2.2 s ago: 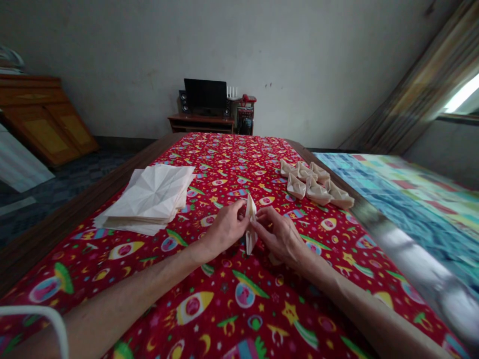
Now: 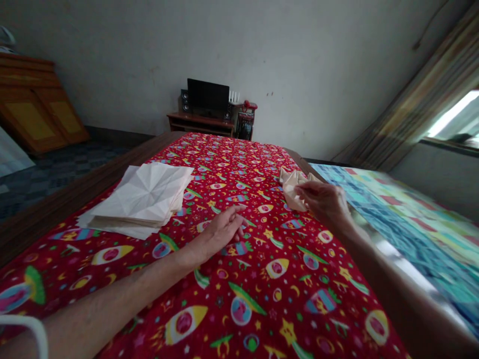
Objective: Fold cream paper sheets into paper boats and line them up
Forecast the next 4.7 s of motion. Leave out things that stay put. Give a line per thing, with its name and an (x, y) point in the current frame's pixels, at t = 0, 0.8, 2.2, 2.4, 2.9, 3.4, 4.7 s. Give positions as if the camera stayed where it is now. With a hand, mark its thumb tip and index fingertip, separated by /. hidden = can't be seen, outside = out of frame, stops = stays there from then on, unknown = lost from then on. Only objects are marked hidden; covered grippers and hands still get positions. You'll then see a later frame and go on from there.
left hand: (247, 216)/(249, 212) (241, 227)/(252, 222) unknown
right hand: (299, 190)/(294, 192) (307, 184)/(304, 187) (306, 193)/(301, 197) (304, 192)/(303, 199) (306, 194)/(297, 196) (304, 196)/(298, 202) (277, 218)/(277, 227)

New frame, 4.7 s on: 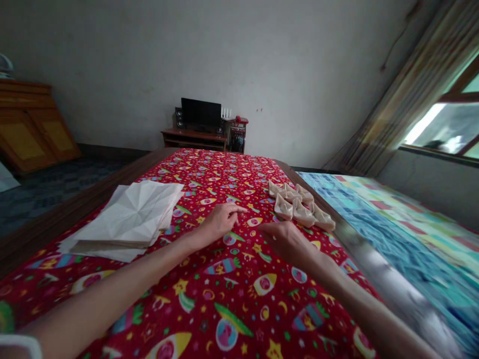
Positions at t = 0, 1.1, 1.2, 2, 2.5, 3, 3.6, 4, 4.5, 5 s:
creased cream paper sheet: (136, 210) (138, 209) (138, 209) (147, 209) (214, 228) (224, 241) (229, 243) (231, 242) (230, 237) (228, 236)
left hand: (236, 213)/(248, 212) (147, 243)/(154, 224) (148, 241)/(154, 225) (164, 232)/(165, 235) (230, 258)/(225, 259) (212, 298)/(228, 248) (202, 263)/(217, 264) (206, 256)/(209, 264) (207, 238)/(201, 248) (206, 237)/(206, 223)
right hand: (265, 231)/(265, 241) (243, 247)/(250, 256) (243, 247)/(250, 255) (245, 248)/(249, 256) (245, 254)/(241, 242) (250, 254)/(243, 256) (262, 265)/(254, 263) (259, 250)/(263, 258) (252, 238)/(258, 245) (251, 233)/(255, 239)

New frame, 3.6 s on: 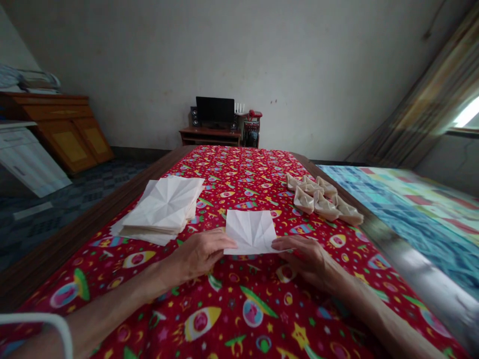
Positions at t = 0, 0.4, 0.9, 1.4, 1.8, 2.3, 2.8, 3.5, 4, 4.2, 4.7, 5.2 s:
left hand: (227, 250)/(240, 251) (230, 244)/(232, 251) (229, 228)/(224, 236) (227, 227)/(227, 214) (231, 223)/(231, 204) (229, 224)/(229, 206) (228, 224)/(232, 215) (259, 258)/(266, 238) (259, 258)/(267, 243) (256, 259)/(263, 240) (243, 258)/(248, 237) (251, 247)/(249, 225)
right hand: (284, 254)/(276, 252) (280, 240)/(284, 248) (272, 229)/(278, 237) (271, 225)/(274, 230) (270, 223)/(272, 226) (271, 223)/(273, 225) (271, 223)/(273, 224) (271, 223)/(273, 221) (269, 227)/(265, 208) (253, 256)/(251, 227) (270, 269)/(263, 237) (253, 241)/(252, 233)

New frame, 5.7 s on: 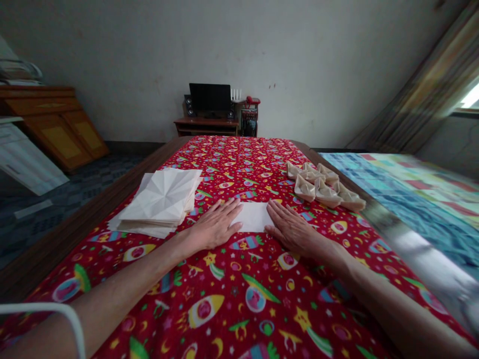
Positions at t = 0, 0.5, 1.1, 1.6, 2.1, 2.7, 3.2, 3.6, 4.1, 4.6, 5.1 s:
creased cream paper sheet: (251, 216) (251, 213) (250, 215) (251, 215) (255, 224) (262, 229) (263, 222) stops
left hand: (241, 225)/(243, 207) (239, 232)/(248, 217) (234, 232)/(240, 227) (242, 236)/(244, 229) (237, 233)/(245, 228) (245, 238)/(252, 240) (248, 222)/(247, 227) (247, 220)/(248, 203) (245, 219)/(251, 215) (263, 242)/(272, 228) (264, 248)/(273, 230)
right hand: (267, 228)/(268, 207) (262, 239)/(244, 228) (263, 236)/(263, 239) (274, 224)/(268, 225) (271, 226)/(266, 222) (285, 244)/(271, 242) (278, 226)/(282, 239) (278, 227)/(285, 239) (278, 225)/(284, 231) stops

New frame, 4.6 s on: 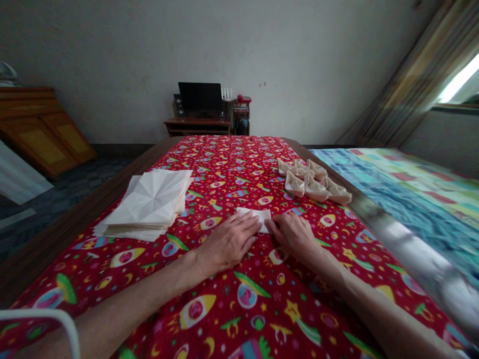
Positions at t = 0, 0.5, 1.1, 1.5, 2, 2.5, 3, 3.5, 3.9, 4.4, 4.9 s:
creased cream paper sheet: (254, 219) (253, 220) (254, 218) (253, 219) (253, 218) (254, 220) (254, 221) (253, 219) (257, 203) (249, 218) (248, 217)
left hand: (254, 239)/(263, 225) (256, 246)/(264, 227) (256, 245)/(264, 227) (250, 247)/(255, 228) (256, 243)/(253, 225) (251, 238)/(249, 215) (239, 252)/(242, 229) (233, 234)/(239, 233) (225, 218)/(236, 202) (241, 250)/(248, 239) (239, 234)/(233, 244)
right hand: (270, 221)/(276, 230) (271, 221)/(276, 229) (260, 250)/(252, 225) (268, 262)/(260, 231) (263, 248)/(259, 227) (264, 242)/(262, 218) (273, 251)/(267, 235) (268, 228)/(276, 230) (278, 216)/(280, 221) (259, 237)/(262, 245) (261, 234)/(261, 239)

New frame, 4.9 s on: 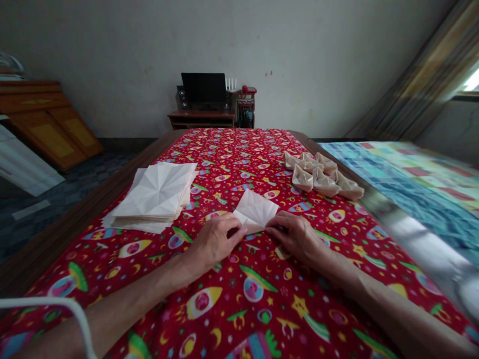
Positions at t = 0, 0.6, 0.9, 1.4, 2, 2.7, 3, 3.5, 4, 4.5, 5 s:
creased cream paper sheet: (254, 211) (255, 211) (256, 211) (255, 212) (256, 211) (253, 212) (253, 212) (252, 213) (254, 213) (258, 217) (257, 221)
left hand: (245, 228)/(239, 237) (244, 226)/(236, 232) (243, 227)/(236, 232) (242, 227)/(235, 232) (243, 227)/(254, 213) (246, 251)/(255, 231) (236, 250)/(249, 234) (235, 245)/(242, 241) (240, 230)/(247, 232) (237, 231)/(252, 228) (231, 240)/(251, 233)
right hand: (268, 229)/(267, 233) (268, 229)/(268, 231) (281, 235)/(279, 237) (275, 241)/(266, 238) (274, 243)/(267, 243) (271, 243)/(264, 237) (270, 243)/(265, 237) (267, 238)/(270, 244) (273, 209)/(269, 196) (275, 245)/(267, 237) (266, 252)/(262, 256)

